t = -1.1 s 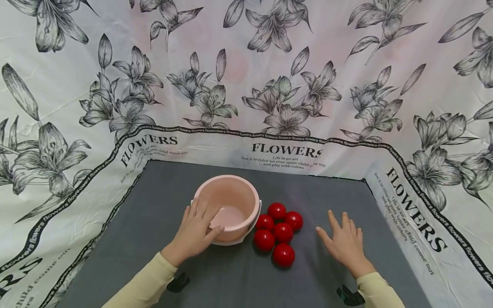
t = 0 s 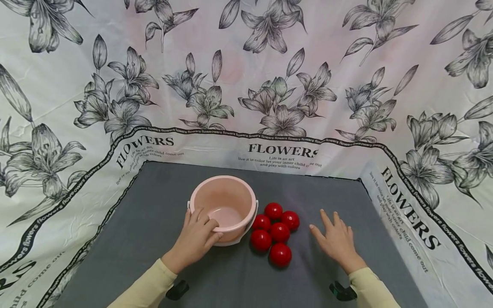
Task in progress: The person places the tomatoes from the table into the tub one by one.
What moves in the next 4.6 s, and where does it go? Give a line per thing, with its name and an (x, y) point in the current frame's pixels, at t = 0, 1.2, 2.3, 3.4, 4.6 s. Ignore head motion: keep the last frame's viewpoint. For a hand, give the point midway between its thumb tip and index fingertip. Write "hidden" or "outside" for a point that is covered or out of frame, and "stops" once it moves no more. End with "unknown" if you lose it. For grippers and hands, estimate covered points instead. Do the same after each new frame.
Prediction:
red tomato: (290, 221) (291, 219) (292, 219) (299, 194) (230, 190)
right hand: (319, 218) (292, 211) (293, 212) (303, 186) (232, 183)

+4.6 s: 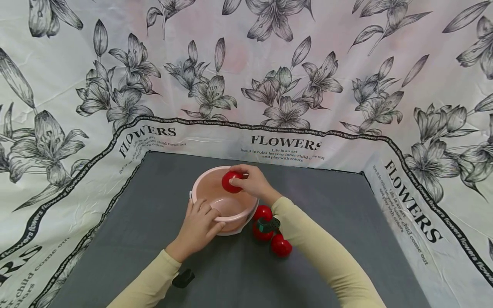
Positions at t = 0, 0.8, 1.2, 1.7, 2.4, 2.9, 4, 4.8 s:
red tomato: (232, 181) (224, 193) (223, 194) (224, 196) (233, 203) stops
right hand: (234, 175) (224, 187) (222, 189) (222, 191) (225, 183) (268, 160) (315, 204) (296, 212)

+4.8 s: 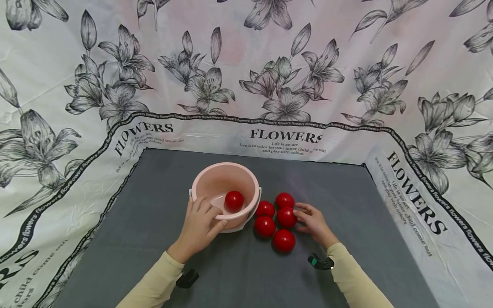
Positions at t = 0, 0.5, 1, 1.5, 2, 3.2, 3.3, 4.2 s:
red tomato: (287, 217) (286, 217) (286, 217) (290, 216) (295, 190) (234, 170) (231, 173) (225, 187)
right hand: (297, 207) (292, 207) (293, 208) (297, 205) (301, 179) (240, 160) (236, 163) (226, 178)

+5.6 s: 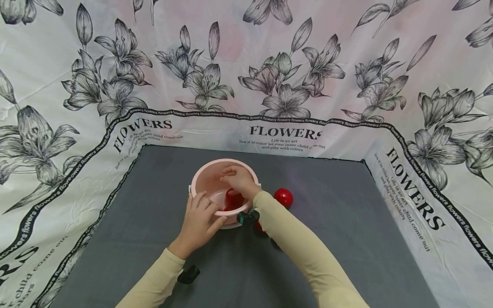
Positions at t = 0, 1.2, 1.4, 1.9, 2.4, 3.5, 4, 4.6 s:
red tomato: (283, 198) (283, 198) (283, 198) (283, 198) (283, 198) (281, 198) (285, 180) (269, 156)
right hand: (226, 175) (328, 176) (326, 182) (312, 191) (296, 191) (284, 190) (289, 171) (273, 146)

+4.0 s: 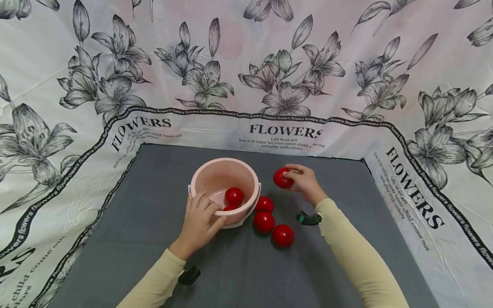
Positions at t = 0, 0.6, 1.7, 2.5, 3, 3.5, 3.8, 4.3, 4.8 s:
red tomato: (283, 178) (268, 152) (226, 182) (225, 185) (217, 194) stops
right hand: (288, 169) (272, 143) (227, 174) (225, 179) (227, 179) (226, 179) (230, 174) (283, 160) (331, 190)

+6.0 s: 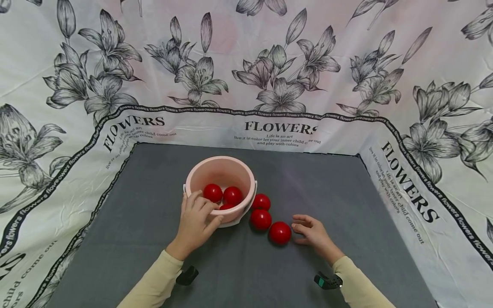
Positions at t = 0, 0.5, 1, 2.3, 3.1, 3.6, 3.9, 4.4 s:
red tomato: (280, 234) (279, 233) (279, 233) (263, 167) (216, 178) (215, 183) (217, 184) (214, 193)
right hand: (296, 220) (283, 222) (282, 224) (267, 158) (218, 170) (217, 175) stops

